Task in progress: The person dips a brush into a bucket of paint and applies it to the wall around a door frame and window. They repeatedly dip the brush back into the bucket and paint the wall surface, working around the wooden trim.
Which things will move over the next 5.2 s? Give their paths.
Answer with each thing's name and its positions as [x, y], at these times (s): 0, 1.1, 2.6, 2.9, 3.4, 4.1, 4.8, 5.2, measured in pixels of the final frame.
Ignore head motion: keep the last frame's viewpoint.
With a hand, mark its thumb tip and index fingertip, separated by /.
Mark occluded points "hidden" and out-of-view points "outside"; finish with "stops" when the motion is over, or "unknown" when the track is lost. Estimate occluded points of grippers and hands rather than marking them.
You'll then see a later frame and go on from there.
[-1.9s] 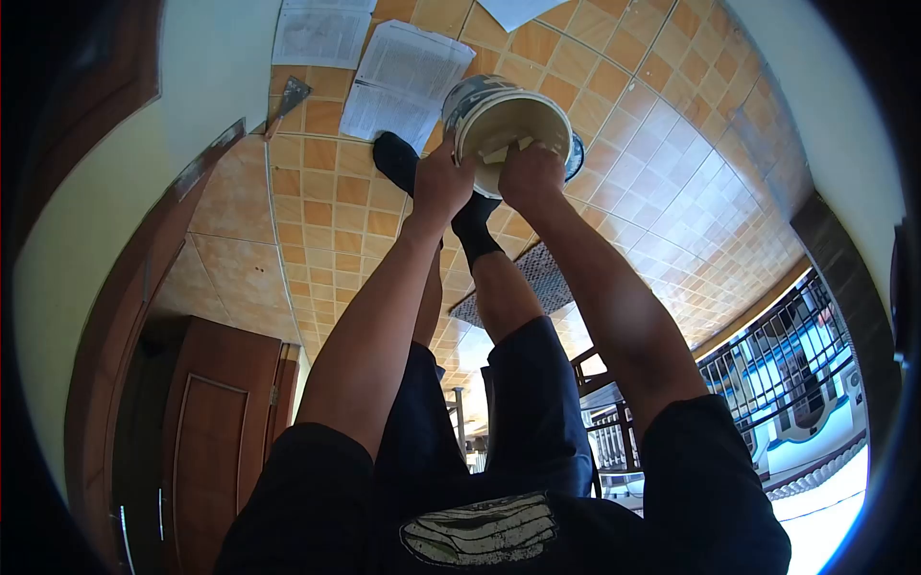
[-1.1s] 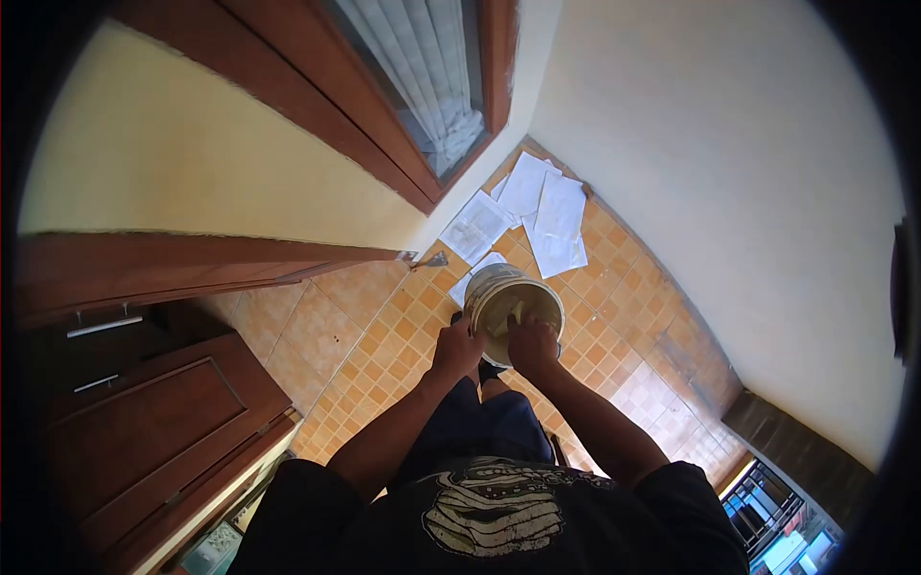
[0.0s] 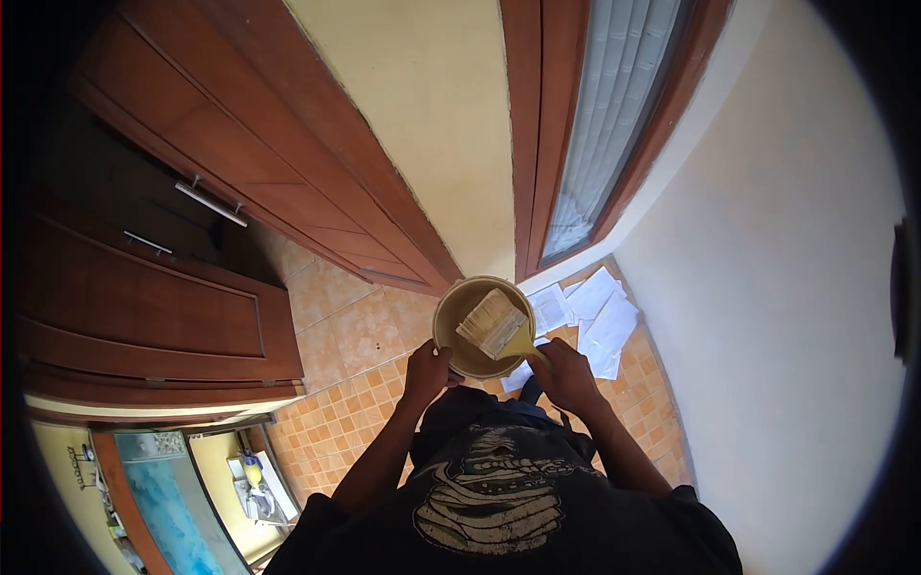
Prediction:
white paint bucket: [484, 328] [403, 348] [403, 369] [405, 371] [390, 374] [402, 373] [405, 388] [414, 389]
wide paintbrush with yellow handle: [505, 332] [497, 261] [503, 283] [495, 247] [495, 264] [487, 246] [507, 291] [499, 251]
left hand: [448, 349]/[451, 347] [373, 367]/[375, 361] [373, 388]/[376, 382] [375, 388]/[377, 384] [362, 391]/[364, 386] [372, 388]/[373, 382] [373, 406]/[372, 395] [378, 398]/[381, 389]
right hand: [532, 358]/[537, 355] [508, 275]/[507, 283] [504, 293]/[507, 304] [506, 262]/[506, 276] [503, 282]/[500, 290] [507, 274]/[501, 288] [507, 298]/[507, 309] [506, 267]/[506, 277]

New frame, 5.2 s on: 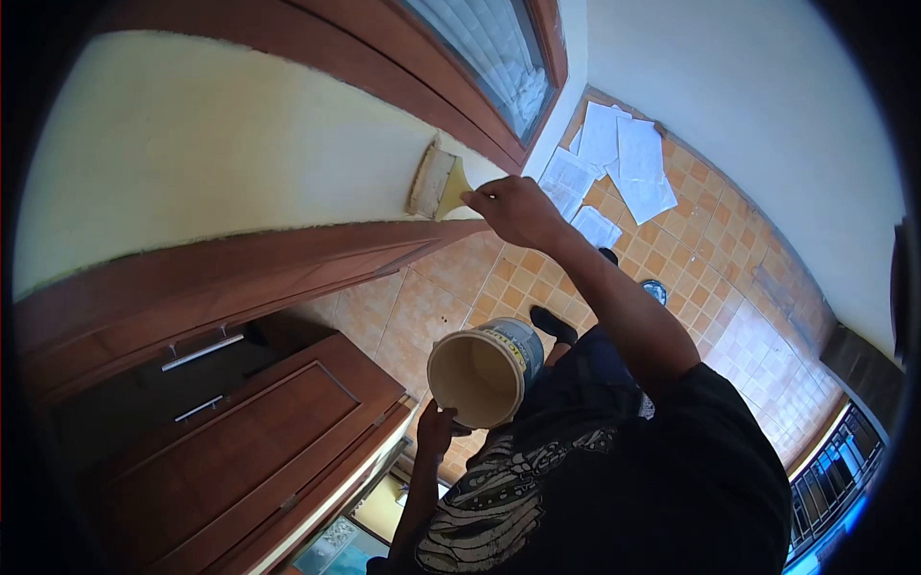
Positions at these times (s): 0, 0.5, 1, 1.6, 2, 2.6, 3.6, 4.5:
white paint bucket: [482, 374] [467, 368] [456, 379] [444, 380] [447, 386] [451, 375] [478, 358] [472, 373]
wide paintbrush with yellow handle: [446, 184] [271, 172] [468, 199] [411, 159] [463, 195] [415, 161] [340, 128] [466, 185]
left hand: [453, 410]/[451, 395] [440, 405]/[441, 389] [437, 418]/[434, 401] [425, 417]/[424, 400] [429, 424]/[426, 406] [430, 413]/[424, 394] [455, 394]/[453, 376] [450, 411]/[447, 397]
right hand: [467, 197]/[480, 203] [312, 191]/[369, 198] [482, 209]/[500, 218] [447, 182]/[464, 188] [479, 202]/[503, 216] [450, 183]/[464, 181] [396, 140]/[428, 170] [490, 230]/[491, 199]

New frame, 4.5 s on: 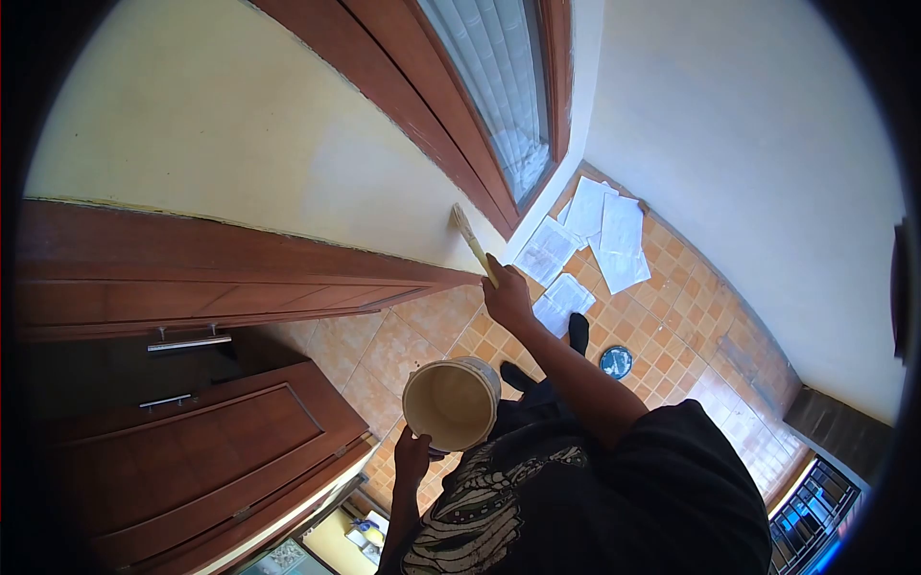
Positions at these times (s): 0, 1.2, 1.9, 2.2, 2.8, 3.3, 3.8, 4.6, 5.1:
white paint bucket: [450, 404] [449, 415] [437, 402] [435, 414] [440, 422] [444, 423] [453, 432] [459, 408] [459, 421]
wide paintbrush with yellow handle: [471, 240] [475, 236] [274, 159] [460, 268] [375, 223] [392, 237] [424, 226] [218, 177] [462, 239]
left hand: [428, 434]/[425, 423] [424, 445]/[419, 429] [414, 432]/[414, 419] [410, 439]/[410, 426] [415, 443]/[415, 431] [421, 452]/[418, 437] [433, 465]/[427, 450] [439, 445]/[433, 427] [439, 455]/[431, 438]
right hand: [485, 280]/[489, 254] [480, 252]/[488, 260] [338, 193]/[367, 230] [472, 277]/[483, 296] [408, 256]/[420, 270] [409, 250]/[443, 278] [449, 254]/[453, 255] [280, 220]/[335, 235] [477, 253]/[488, 267]

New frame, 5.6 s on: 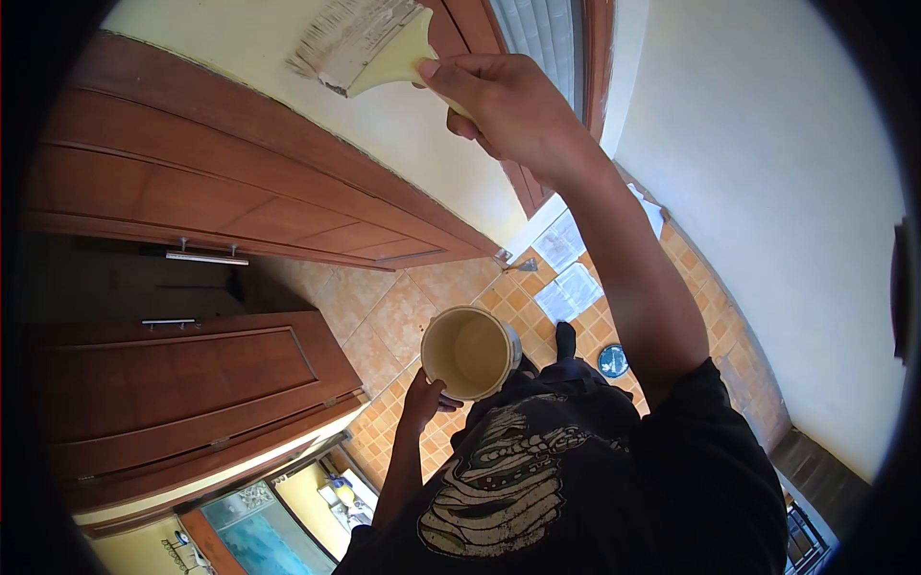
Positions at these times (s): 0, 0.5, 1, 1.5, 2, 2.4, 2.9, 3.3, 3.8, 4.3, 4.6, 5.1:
white paint bucket: [469, 352] [459, 350] [458, 346] [433, 352] [446, 335] [431, 339] [448, 313] [440, 325] [437, 330] [436, 323] [435, 317] [473, 300]
wide paintbrush with yellow handle: [380, 47] [502, 201] [446, 119] [509, 214] [430, 125] [479, 186] [449, 304] [463, 313] [467, 311] [443, 321] [450, 328] [502, 310]
left hand: [443, 383]/[440, 368] [433, 380]/[429, 366] [430, 374]/[429, 361] [410, 381]/[404, 366] [421, 367]/[419, 351] [408, 370]/[404, 354] [422, 329]/[409, 310] [423, 327]/[415, 293] [424, 332]/[412, 296] [410, 337]/[404, 308] [404, 337]/[400, 310] [437, 326]/[432, 299]
right hand: [431, 73]/[435, 104] [509, 214]/[519, 228] [477, 138]/[480, 160] [514, 224]/[521, 236] [467, 145]/[473, 169] [496, 204]/[504, 210] [471, 307]/[489, 306] [466, 315]/[475, 313] [471, 323]/[474, 312] [473, 335]/[464, 317] [485, 352]/[481, 335] [539, 328]/[537, 335]

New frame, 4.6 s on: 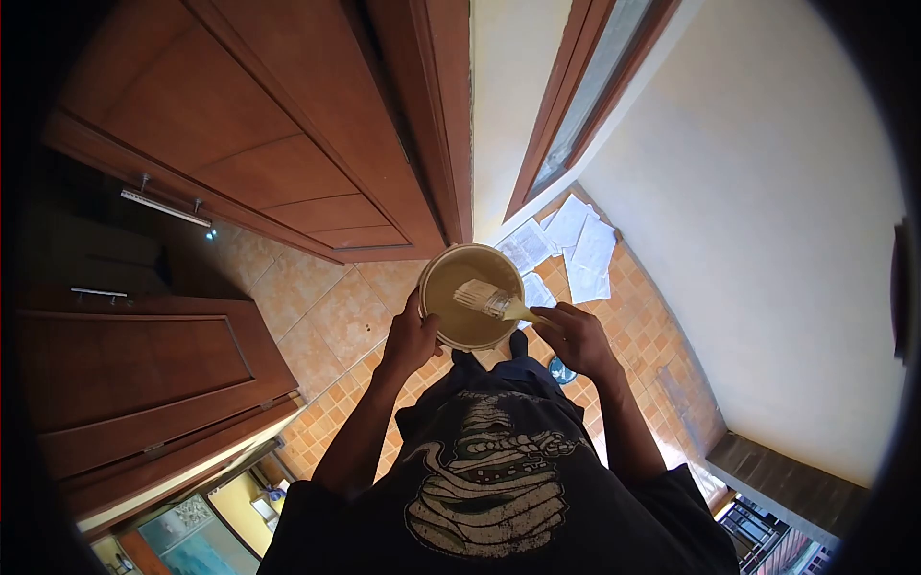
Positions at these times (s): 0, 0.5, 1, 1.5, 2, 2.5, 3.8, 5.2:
white paint bucket: [471, 296] [509, 282] [496, 283] [472, 294] [468, 315] [468, 320] [467, 328] [479, 333]
wide paintbrush with yellow handle: [504, 305] [546, 291] [547, 271] [508, 256] [502, 252] [498, 243] [521, 203] [510, 231]
left hand: [436, 316]/[426, 288] [474, 306]/[463, 278] [488, 304]/[472, 293] [464, 308]/[452, 301] [462, 328]/[450, 324] [459, 332]/[447, 326] [453, 341]/[442, 331] [470, 346]/[456, 339]
right hand: [543, 329]/[538, 312] [585, 309]/[574, 318] [573, 281]/[567, 285] [521, 267]/[519, 271] [512, 263]/[515, 264] [502, 254]/[506, 256] [538, 222]/[532, 229] [516, 243]/[512, 246]

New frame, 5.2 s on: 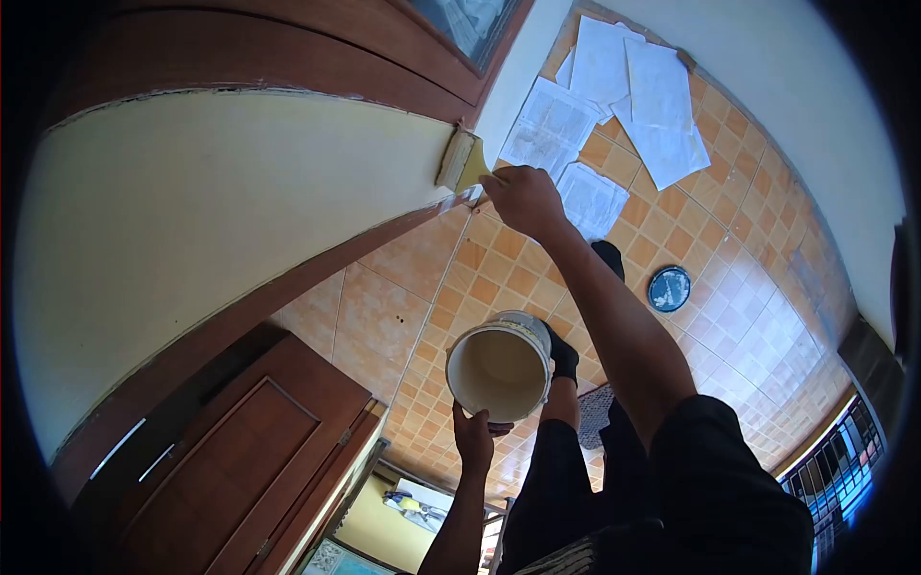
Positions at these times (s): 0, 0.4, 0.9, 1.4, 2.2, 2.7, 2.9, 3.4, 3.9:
white paint bucket: [501, 368] [518, 367] [524, 358] [529, 360] [528, 362] [533, 361] [533, 360] [533, 371] [516, 381]
wide paintbrush with yellow handle: [469, 164] [467, 160] [459, 176] [436, 188] [428, 170] [494, 161] [438, 180] [421, 170] [326, 189]
left hand: [485, 411]/[466, 391] [500, 411]/[482, 389] [506, 395]/[489, 372] [511, 396]/[496, 373] [507, 398]/[491, 376] [512, 397]/[496, 372] [514, 397]/[498, 371] [511, 404]/[496, 381] [493, 416]/[479, 388]
right hand: [493, 185]/[493, 191] [487, 182]/[493, 186] [487, 199]/[497, 202] [486, 209]/[499, 215] [482, 205]/[480, 177] [499, 185]/[513, 180] [454, 225]/[465, 221] [435, 235]/[448, 225] [377, 276]/[397, 244]

